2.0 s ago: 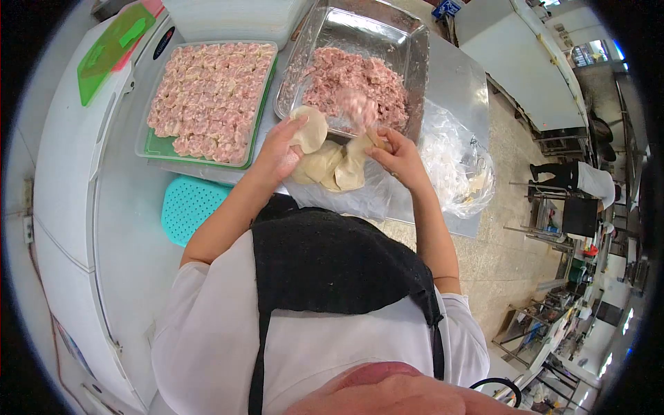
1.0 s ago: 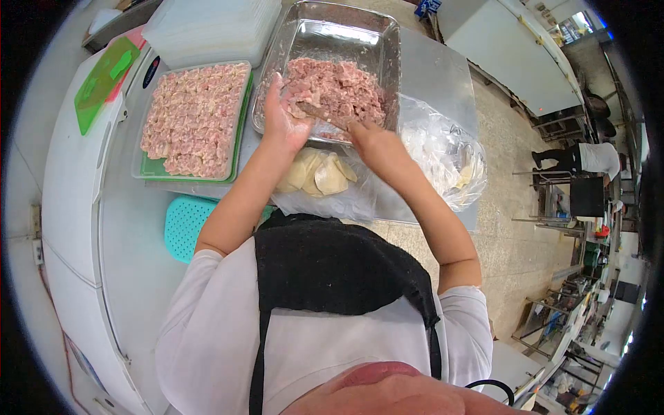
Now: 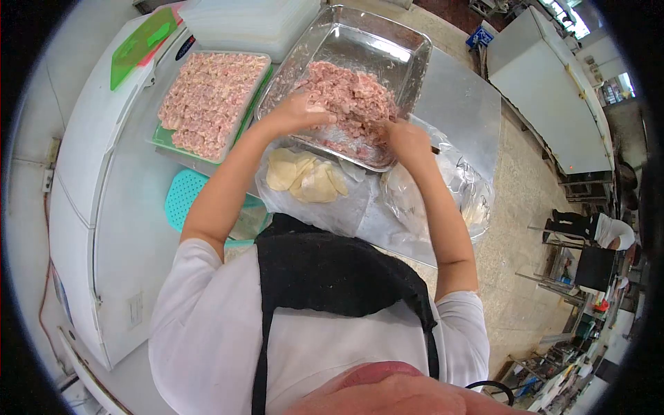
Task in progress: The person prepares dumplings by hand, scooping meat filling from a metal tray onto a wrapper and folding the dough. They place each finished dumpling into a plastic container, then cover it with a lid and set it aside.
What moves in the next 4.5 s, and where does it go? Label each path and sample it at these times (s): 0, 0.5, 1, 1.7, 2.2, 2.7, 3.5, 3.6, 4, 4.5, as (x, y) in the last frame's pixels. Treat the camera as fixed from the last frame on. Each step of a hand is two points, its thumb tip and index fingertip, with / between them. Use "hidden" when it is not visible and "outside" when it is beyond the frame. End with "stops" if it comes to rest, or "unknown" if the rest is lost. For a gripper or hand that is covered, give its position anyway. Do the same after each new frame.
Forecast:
flat filling spreader knife: (392, 130) (347, 118) (325, 107) (205, 134) (269, 163) (276, 168) (272, 118) (267, 117) (363, 135) (369, 144)
dumpling wrapper with meat filling: (316, 107) (307, 105) (239, 102) (150, 110) (159, 116) stops
left hand: (330, 118)/(328, 95) (319, 125)/(322, 103) (237, 122)/(251, 86) (146, 124)/(147, 103) (152, 125)/(149, 106) (153, 131)/(152, 114) (208, 144)/(219, 106) (255, 148)/(270, 109) (218, 107)/(220, 92) (336, 184)/(339, 174)
right hand: (386, 129)/(389, 127) (370, 128)/(368, 120) (338, 125)/(344, 116) (208, 154)/(215, 139) (267, 180)/(272, 171) (269, 192)/(275, 179) (276, 149)/(282, 132) (276, 140)/(280, 123) (378, 151)/(379, 140) (381, 141)/(383, 142)

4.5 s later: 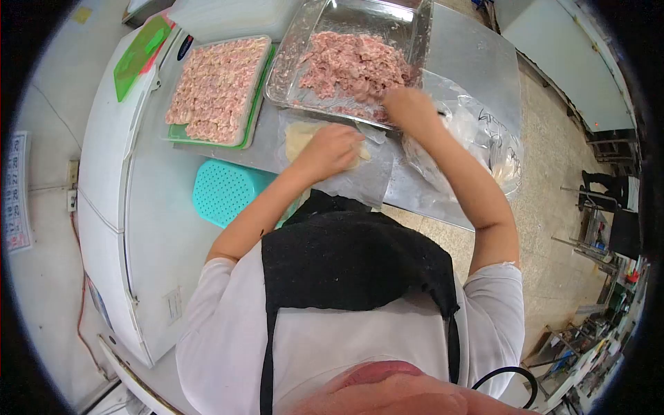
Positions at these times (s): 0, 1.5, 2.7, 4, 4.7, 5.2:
flat filling spreader knife: (384, 104) (366, 112) (311, 103) (332, 81) (342, 90) (373, 66)
dumpling wrapper with meat filling: (353, 151) (256, 87) (243, 105) (284, 78) (316, 79) (313, 81)
left hand: (355, 148)/(357, 137) (247, 86)/(255, 81) (234, 99)/(240, 92) (245, 60)/(284, 53) (333, 99)/(345, 65) (329, 95)/(318, 54)
right hand: (396, 99)/(399, 100) (378, 110)/(385, 114) (320, 101)/(330, 104) (349, 86)/(356, 84) (369, 92)/(378, 90) (402, 75)/(402, 74)

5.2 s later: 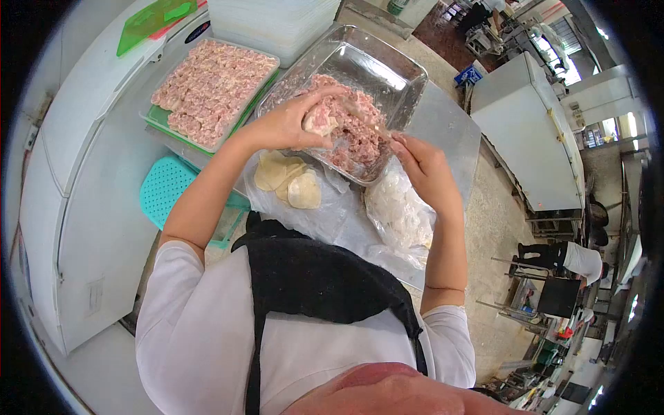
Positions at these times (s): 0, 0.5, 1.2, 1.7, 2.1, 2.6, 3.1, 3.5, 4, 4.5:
flat filling spreader knife: (378, 128) (319, 127) (261, 153) (269, 179) (276, 172) (368, 153) (368, 159) (358, 168) (315, 137) (336, 127)
dumpling wrapper with meat filling: (320, 121) (289, 117) (152, 106) (160, 115) (167, 115) hidden hidden hidden hidden hidden
dumpling wrapper with meat filling: hidden hidden hidden hidden hidden hidden (309, 187) (293, 149) (268, 153) (281, 128)
left hand: (330, 139)/(331, 99) (299, 142)/(304, 112) (154, 113)/(154, 90) (164, 114)/(176, 79) (164, 111)/(173, 87) (197, 113)/(203, 96) (308, 196)/(313, 186) (286, 145)/(288, 145) (271, 147)/(271, 150) (280, 110)/(289, 111)
right hand: (398, 143)/(397, 141) (347, 145)/(347, 134) (262, 175)/(272, 166) (266, 199)/(274, 192) (276, 191)/(276, 187) (389, 153)/(394, 158) (382, 158)/(385, 161) (376, 169)/(379, 172) (325, 142)/(330, 153) (339, 132)/(331, 146)

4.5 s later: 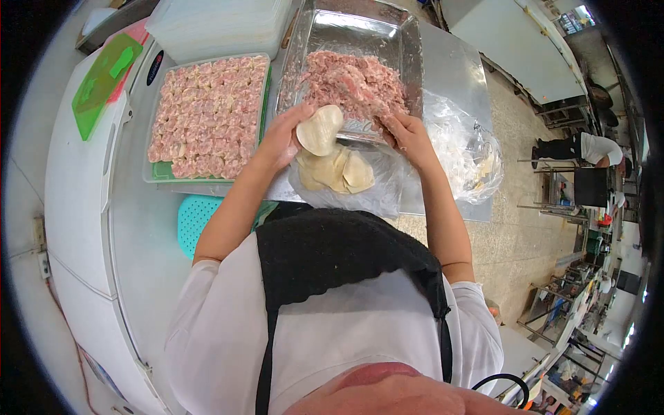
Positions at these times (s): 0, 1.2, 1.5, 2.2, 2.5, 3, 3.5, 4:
flat filling spreader knife: (376, 108) (407, 101) (396, 119) (417, 101) (393, 113) (282, 145) (329, 152) (348, 132)
dumpling wrapper with meat filling: (320, 130) (358, 91) (364, 113) (356, 103) (342, 108) (244, 140) (151, 168) (164, 165)
left hand: (311, 112)/(319, 109) (362, 78)/(356, 67) (381, 128)/(380, 99) (377, 108)/(362, 75) (362, 126)/(356, 104) (266, 155)/(259, 127) (155, 173)/(141, 148) (169, 168)/(155, 140)
right hand: (382, 113)/(376, 129) (427, 107)/(424, 108) (419, 130)/(410, 128) (436, 106)/(428, 99) (419, 123)/(415, 112) (309, 160)/(314, 147) (345, 172)/(346, 164) (370, 145)/(377, 147)

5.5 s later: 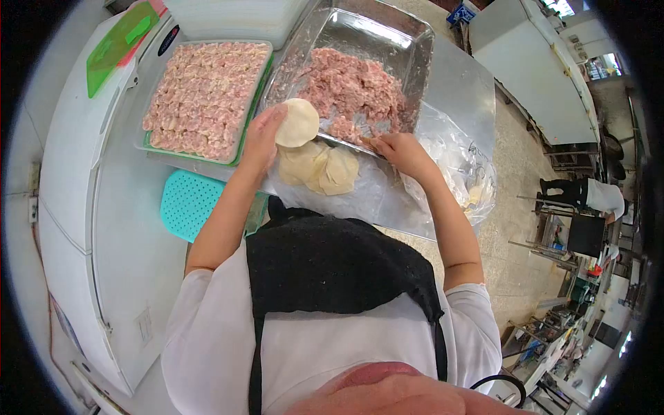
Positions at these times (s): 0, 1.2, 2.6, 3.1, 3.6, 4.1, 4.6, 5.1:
flat filling spreader knife: (368, 140) (393, 116) (373, 123) (395, 100) (353, 106) (300, 109) (331, 112) (366, 124)
dumpling wrapper with meat filling: (297, 122) (385, 81) (349, 116) (336, 89) (315, 97) (182, 113) (138, 134) (146, 139)
round dough wrapper: hidden (357, 113) (353, 147) stops
left hand: (283, 107)/(292, 104) (337, 96)/(337, 86) (360, 133)/(363, 110) (357, 106)/(348, 86) (334, 115)/(328, 89) (187, 135)/(187, 100) (136, 139)/(129, 110) (129, 135)/(125, 109)
right hand: (377, 138)/(385, 147) (404, 125)/(392, 138) (396, 134)/(394, 136) (422, 114)/(421, 112) (383, 122)/(384, 110) (269, 129)/(276, 116) (297, 128)/(304, 117) (359, 138)/(360, 119)

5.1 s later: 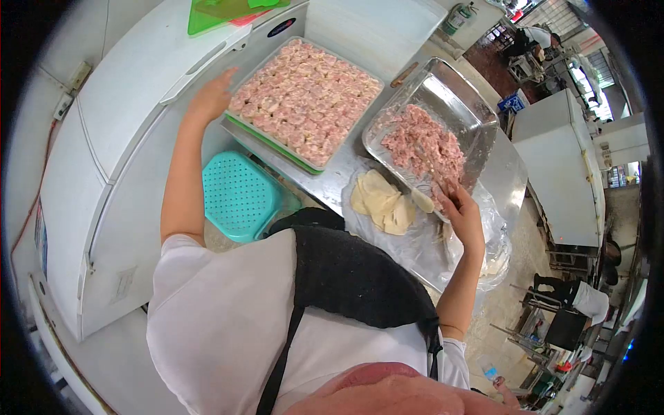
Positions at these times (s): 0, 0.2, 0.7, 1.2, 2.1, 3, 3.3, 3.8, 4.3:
green plastic lid: (232, 8) (232, 8) (237, 2) (245, 13) (312, 99) (309, 112) stops
left hand: (227, 92)/(235, 66) (237, 91)/(239, 69) (228, 27)/(229, 13) (204, 22)/(211, 9) (264, 58)/(266, 52) (299, 37)/(297, 38) (300, 31)/(298, 34) (242, 74)/(248, 73) (248, 76)/(249, 73)
right hand: (443, 195)/(445, 180) (455, 199)/(458, 182) (444, 187)/(452, 174) (371, 119)/(380, 101) (363, 111)/(377, 96) (332, 104)/(354, 88) (333, 104)/(352, 88) (287, 143)/(297, 109) (335, 76)/(346, 49)

